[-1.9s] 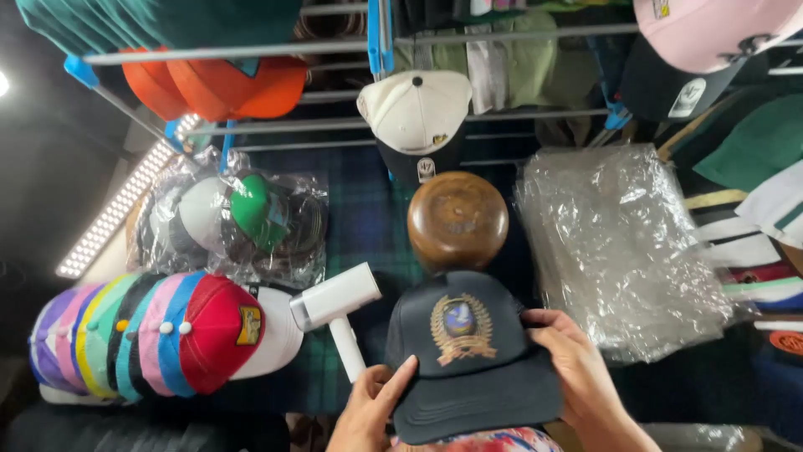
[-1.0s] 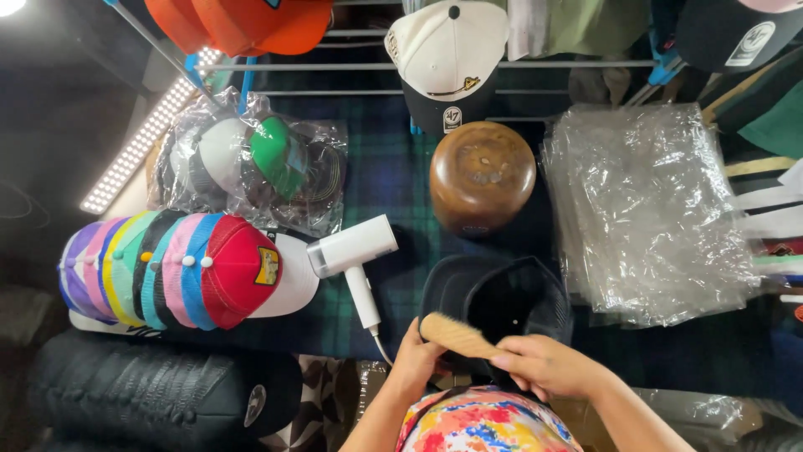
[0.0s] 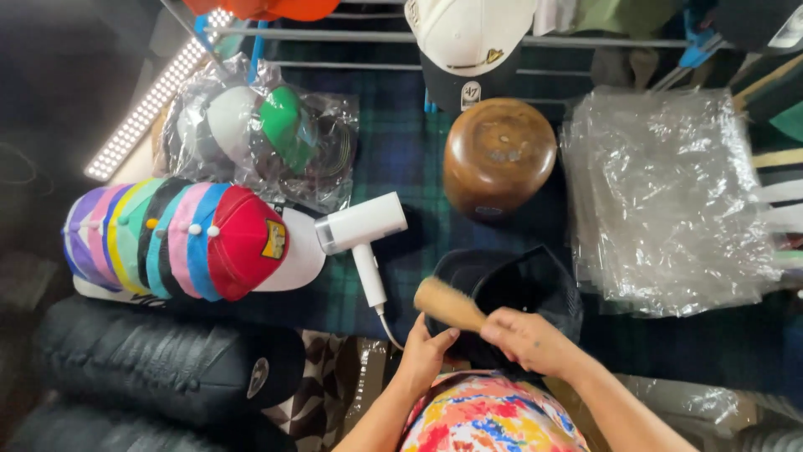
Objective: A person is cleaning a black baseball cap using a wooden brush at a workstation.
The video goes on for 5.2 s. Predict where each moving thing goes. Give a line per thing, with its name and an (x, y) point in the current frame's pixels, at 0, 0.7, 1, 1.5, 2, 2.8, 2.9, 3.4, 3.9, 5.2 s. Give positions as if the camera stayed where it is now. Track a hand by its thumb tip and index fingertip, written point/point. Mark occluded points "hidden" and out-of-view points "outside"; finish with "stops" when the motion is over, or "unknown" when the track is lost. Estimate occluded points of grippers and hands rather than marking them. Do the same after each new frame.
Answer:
wooden brush: (458, 310) (517, 266) (484, 291) (467, 293) (505, 272) (464, 305) (468, 298) (454, 317) (461, 338) (463, 323)
left hand: (456, 328)/(450, 314) (452, 329)/(446, 321) (453, 331)/(446, 322) (457, 333)/(450, 324) (456, 333)/(450, 324) (458, 335)/(451, 324) (459, 339)/(452, 326) (460, 342)/(454, 330) (465, 348)/(466, 340) (459, 339)/(450, 329)
right hand: (484, 331)/(492, 343) (525, 296)/(514, 306) (503, 328)/(507, 334) (489, 320)/(501, 335) (517, 303)/(520, 321) (489, 329)/(497, 342) (490, 324)/(501, 338) (480, 336)/(490, 347) (489, 354)/(497, 365) (488, 341)/(499, 353)

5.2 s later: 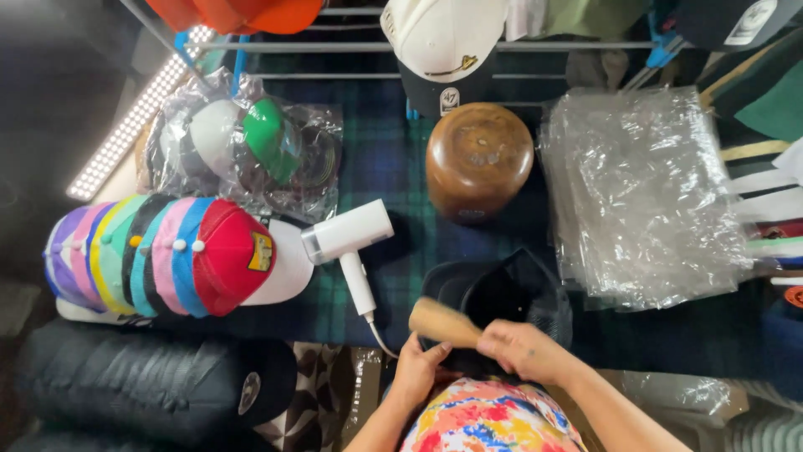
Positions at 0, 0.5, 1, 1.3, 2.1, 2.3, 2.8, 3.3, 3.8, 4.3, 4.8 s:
wooden brush: (453, 328) (457, 334) (458, 339) (458, 334) (483, 272) (460, 296) (471, 289) (462, 295) (450, 302) (454, 300) (457, 301)
right hand: (479, 344)/(490, 356) (483, 349)/(496, 360) (485, 352)/(500, 363) (498, 329)/(499, 338) (500, 297)/(498, 311) (486, 320)/(491, 331) (498, 316)/(497, 324) (490, 319)/(492, 328) (474, 322)/(485, 334) (478, 321)/(489, 335) (482, 319)/(491, 332)

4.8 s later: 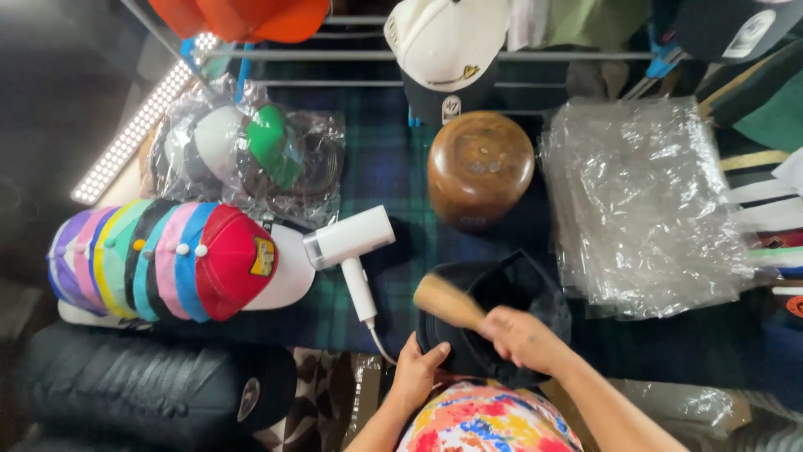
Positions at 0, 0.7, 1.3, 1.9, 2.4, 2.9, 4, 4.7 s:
black baseball cap with gold crest: (494, 311) (499, 313) (491, 320) (493, 315) (493, 317) (490, 315) (441, 294) (435, 276)
wooden brush: (457, 306) (443, 343) (479, 278) (456, 293) (473, 286) (476, 283) (553, 294) (497, 311)
left hand: (448, 342)/(439, 338) (452, 353)/(457, 344) (449, 344)/(441, 339) (449, 344)/(441, 336) (448, 342)/(441, 332) (447, 341)/(440, 332) (438, 327)/(436, 323) (424, 301)/(402, 301)
right hand: (481, 325)/(490, 339) (471, 355)/(480, 366) (501, 304)/(495, 318) (478, 319)/(483, 333) (492, 313)/(498, 329) (494, 312)/(499, 327) (571, 328)/(559, 334) (522, 340)/(523, 353)

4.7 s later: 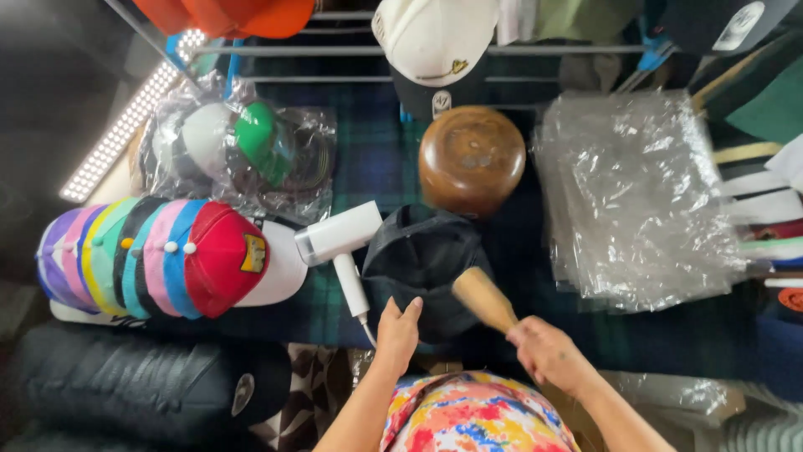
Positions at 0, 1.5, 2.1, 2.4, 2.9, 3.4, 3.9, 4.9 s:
wooden brush: (489, 305) (508, 299) (482, 329) (508, 286) (513, 311) (497, 309) (500, 301) (510, 290)
left hand: (416, 297)/(394, 296) (420, 300)/(409, 294) (418, 300)/(414, 295) (419, 297)/(399, 292) (416, 297)/(413, 292) (417, 297)/(410, 294) (415, 300)/(413, 294) (421, 298)/(418, 293)
right hand: (514, 333)/(516, 346) (522, 329)/(529, 349) (505, 350)/(513, 364) (523, 313)/(518, 325) (533, 335)/(532, 350) (521, 334)/(525, 345) (521, 325)/(525, 338) (526, 316)/(521, 331)

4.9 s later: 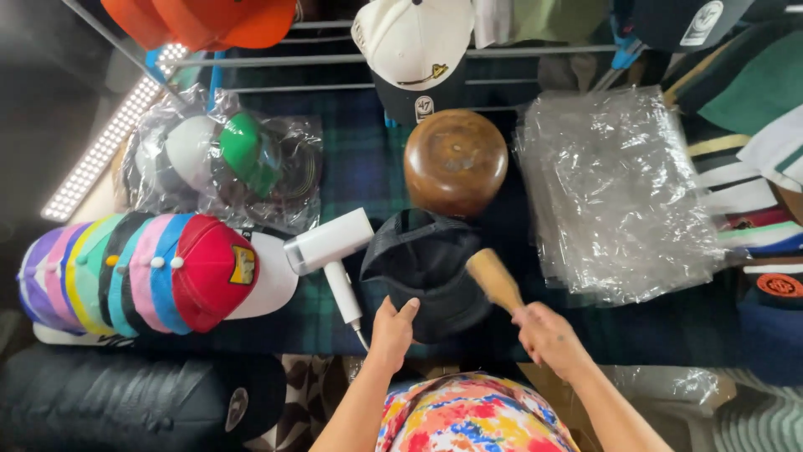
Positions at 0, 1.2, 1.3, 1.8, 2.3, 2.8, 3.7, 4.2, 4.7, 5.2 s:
wooden brush: (501, 286) (485, 311) (523, 279) (533, 282) (555, 278) (519, 271) (481, 315) (482, 313) (490, 329) (492, 311)
left hand: (413, 298)/(411, 293) (413, 293)/(410, 289) (418, 295)/(399, 290) (416, 296)/(386, 298) (414, 291)/(415, 287) (419, 300)/(418, 293) (421, 299)/(419, 292) (417, 297)/(413, 289) (415, 294)/(409, 287) (416, 296)/(403, 290)
right hand: (518, 311)/(513, 327) (509, 327)/(516, 341) (536, 305)/(532, 324) (543, 310)/(539, 328) (558, 309)/(554, 323) (527, 298)/(523, 313) (507, 337)/(515, 349) (507, 334)/(514, 348) (514, 349)/(523, 364) (518, 336)/(523, 345)

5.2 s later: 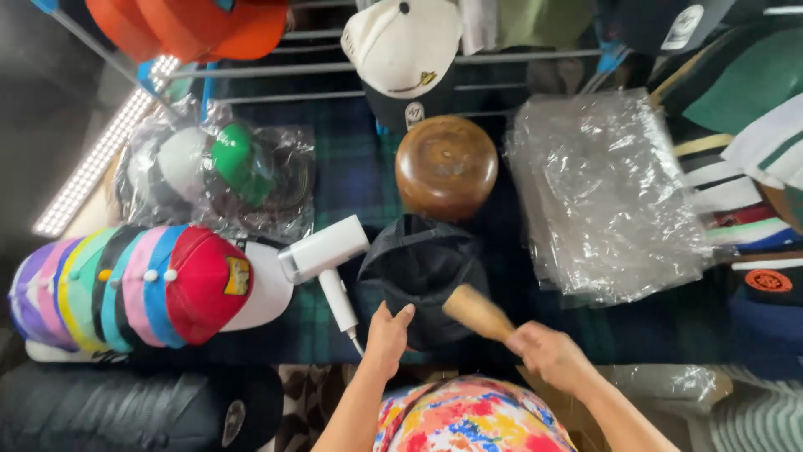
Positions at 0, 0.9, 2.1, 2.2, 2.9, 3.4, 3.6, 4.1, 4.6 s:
black baseball cap with gold crest: (423, 280) (434, 277) (442, 289) (440, 288) (446, 285) (443, 292) (447, 288) (447, 292) (443, 298)
wooden brush: (484, 318) (512, 291) (467, 292) (463, 283) (450, 288) (459, 286) (436, 298) (476, 257) (451, 293)
left hand: (409, 303)/(396, 297) (417, 305)/(417, 301) (418, 320)/(404, 309) (419, 318)/(411, 304) (421, 318)/(414, 308) (413, 312)/(400, 303) (414, 311)/(409, 311) (404, 303)/(389, 294) (406, 308)/(393, 297)
right hand: (510, 342)/(515, 351) (531, 321)/(545, 349) (483, 308)/(476, 303) (477, 304)/(466, 277) (470, 312)/(456, 296) (478, 298)/(464, 291) (457, 314)/(449, 300) (494, 283)/(488, 262) (474, 319)/(461, 300)

